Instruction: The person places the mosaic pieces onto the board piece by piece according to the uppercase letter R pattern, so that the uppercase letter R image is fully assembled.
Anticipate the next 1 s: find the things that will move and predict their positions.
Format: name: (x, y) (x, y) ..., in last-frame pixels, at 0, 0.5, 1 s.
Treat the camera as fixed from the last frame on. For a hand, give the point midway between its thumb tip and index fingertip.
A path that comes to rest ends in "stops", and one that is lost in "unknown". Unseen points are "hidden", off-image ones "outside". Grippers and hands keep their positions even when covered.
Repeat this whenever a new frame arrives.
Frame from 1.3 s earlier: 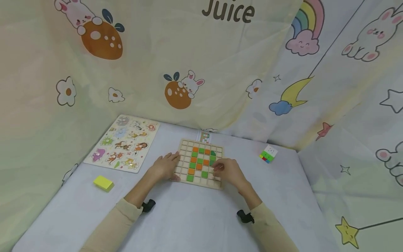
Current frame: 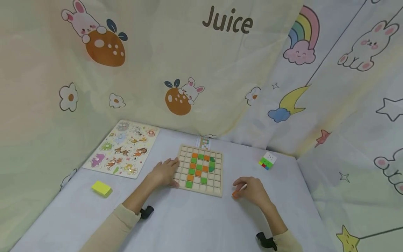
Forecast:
orange square mosaic tile: (236, 195) (221, 189) (211, 187)
right hand: (236, 192) (223, 186) (213, 184)

